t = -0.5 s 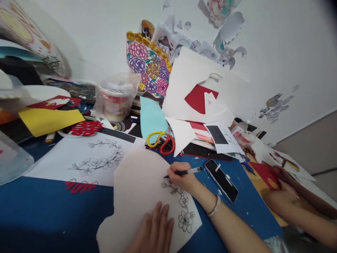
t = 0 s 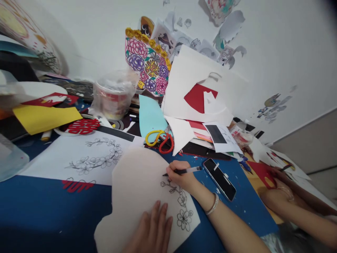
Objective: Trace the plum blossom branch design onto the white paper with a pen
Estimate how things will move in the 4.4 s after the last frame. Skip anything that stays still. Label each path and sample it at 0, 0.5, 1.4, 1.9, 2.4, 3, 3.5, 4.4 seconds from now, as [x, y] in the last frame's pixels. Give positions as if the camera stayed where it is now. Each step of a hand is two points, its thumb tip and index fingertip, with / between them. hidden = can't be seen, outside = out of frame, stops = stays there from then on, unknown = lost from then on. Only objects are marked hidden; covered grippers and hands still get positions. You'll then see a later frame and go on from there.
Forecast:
left hand: [169, 242]/[171, 218] [171, 244]/[171, 218] [174, 246]/[171, 218] stops

